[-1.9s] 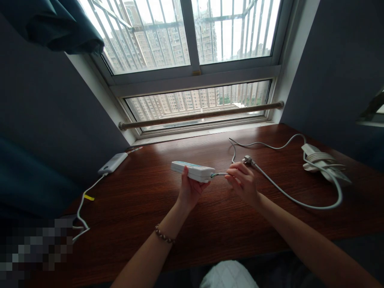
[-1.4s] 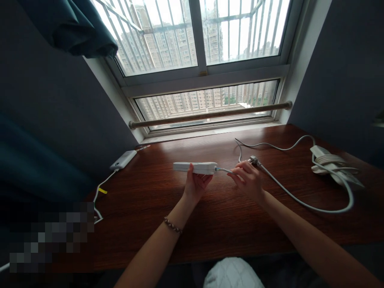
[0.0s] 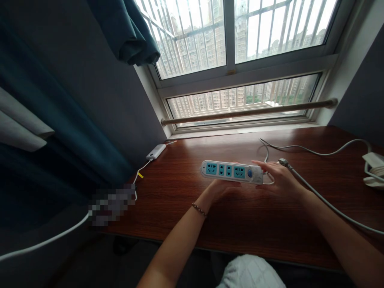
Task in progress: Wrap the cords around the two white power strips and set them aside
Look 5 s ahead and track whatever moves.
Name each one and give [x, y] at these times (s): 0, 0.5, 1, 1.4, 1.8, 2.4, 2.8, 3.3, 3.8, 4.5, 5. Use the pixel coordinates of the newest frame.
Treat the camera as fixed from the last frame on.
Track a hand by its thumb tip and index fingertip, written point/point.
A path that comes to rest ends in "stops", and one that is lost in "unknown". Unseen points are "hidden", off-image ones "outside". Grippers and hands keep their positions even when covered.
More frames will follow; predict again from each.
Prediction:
white power strip with blue sockets and cord: [232, 171] [231, 179] [238, 187] [238, 178] [238, 164] [240, 171] [253, 182] [240, 159] [226, 156] [243, 168] [258, 184]
left hand: [241, 185]/[241, 168] [234, 171]/[241, 165] [233, 199]/[245, 190] [233, 180]/[251, 177] [241, 176]/[238, 161] [230, 173]/[236, 163] [240, 180]/[243, 168] [244, 177]/[235, 164] unknown
right hand: [259, 184]/[254, 163] [261, 178]/[256, 165] [267, 171]/[260, 160] [257, 171]/[254, 171] [255, 179]/[253, 179] [260, 175]/[261, 170] [268, 165]/[264, 161] [253, 178]/[253, 164] [265, 167]/[259, 162] [268, 168]/[267, 160] [270, 166]/[268, 152]

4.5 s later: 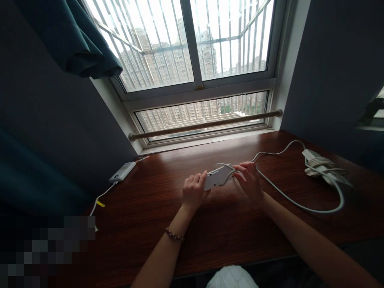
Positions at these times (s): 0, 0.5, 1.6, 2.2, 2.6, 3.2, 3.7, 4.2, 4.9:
white power strip with blue sockets and cord: [215, 178] [228, 192] [190, 168] [203, 167] [203, 169] [218, 183] [242, 205] [200, 167] [205, 166]
left hand: [209, 186]/[207, 172] [216, 197]/[218, 181] [191, 172]/[198, 170] [206, 178]/[195, 171] [207, 179]/[198, 179] [213, 189]/[219, 177] [226, 206]/[231, 190] [199, 175]/[204, 172] unknown
right hand: [235, 175]/[233, 168] [236, 172]/[234, 160] [230, 176]/[227, 173] [236, 173]/[234, 171] [227, 188]/[224, 185] [229, 189]/[225, 182] [232, 190]/[235, 182] [229, 177]/[226, 172] [226, 187]/[222, 185]

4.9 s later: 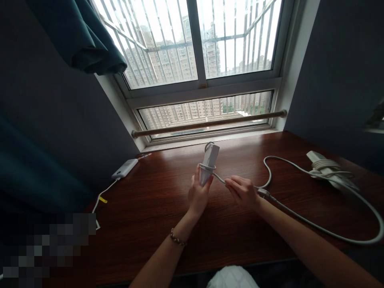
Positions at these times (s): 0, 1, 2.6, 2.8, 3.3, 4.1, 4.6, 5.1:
white power strip with blue sockets and cord: [208, 165] [220, 175] [245, 224] [222, 183] [206, 168] [197, 161] [212, 168] [220, 174]
right hand: [229, 187]/[224, 184] [230, 190]/[227, 182] [218, 195]/[216, 177] [226, 181]/[226, 184] [233, 176]/[233, 178] [227, 187]/[227, 181] [228, 188]/[226, 187] [228, 189]/[223, 186]

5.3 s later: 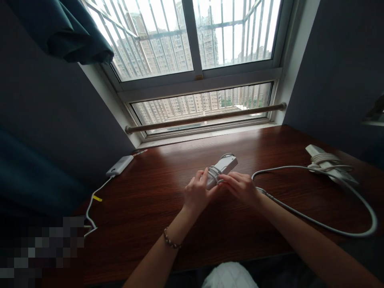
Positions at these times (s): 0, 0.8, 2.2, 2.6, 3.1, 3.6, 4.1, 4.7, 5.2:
white power strip with blue sockets and cord: [217, 171] [222, 196] [194, 163] [199, 169] [207, 169] [217, 166] [201, 164] [224, 196] [217, 175]
left hand: [220, 185]/[209, 169] [203, 186]/[202, 193] [185, 166]/[197, 168] [197, 170]/[202, 170] [210, 175]/[206, 175] [222, 185]/[206, 171] [205, 173]/[199, 172] [215, 198]/[212, 202] [196, 178]/[208, 184]
right hand: [225, 184]/[220, 178] [234, 169]/[233, 166] [226, 178]/[225, 180] [225, 186]/[227, 187] [225, 185]/[225, 183] [223, 187]/[224, 188] [226, 179]/[224, 169] [241, 166]/[241, 160] [227, 176]/[231, 177]

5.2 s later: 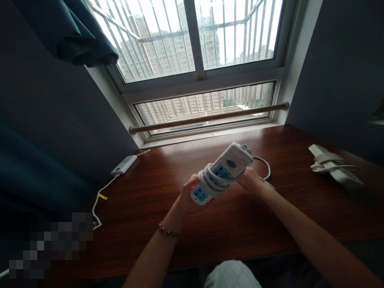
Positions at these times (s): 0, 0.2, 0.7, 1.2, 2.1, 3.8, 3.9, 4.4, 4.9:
white power strip with blue sockets and cord: [220, 174] [208, 163] [208, 166] [207, 169] [222, 172] [223, 174] [216, 165] [209, 161] [208, 161]
left hand: [199, 176]/[211, 183] [193, 166]/[211, 172] [201, 168]/[213, 172] [199, 167]/[213, 171] [229, 198]/[216, 182] [205, 184]/[213, 186] [205, 180]/[215, 179] [203, 170]/[214, 171] [199, 166]/[212, 169]
right hand: [229, 175]/[233, 177] [229, 176]/[234, 177] [228, 181]/[233, 183] [228, 184]/[231, 184] [225, 191]/[230, 189] unknown

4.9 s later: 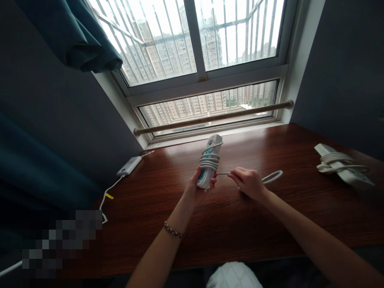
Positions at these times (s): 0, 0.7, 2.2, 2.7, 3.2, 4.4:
white power strip with blue sockets and cord: [209, 162] [220, 171] outside [199, 170] [218, 180] [218, 171]
left hand: [200, 166]/[214, 170] [222, 178]/[217, 178] outside/[242, 277] [178, 214]/[205, 202] [213, 184]/[222, 191] [194, 176]/[219, 184]
right hand: [230, 176]/[232, 179] [234, 183]/[229, 184] [233, 169]/[232, 169] [295, 172]/[302, 174] unknown

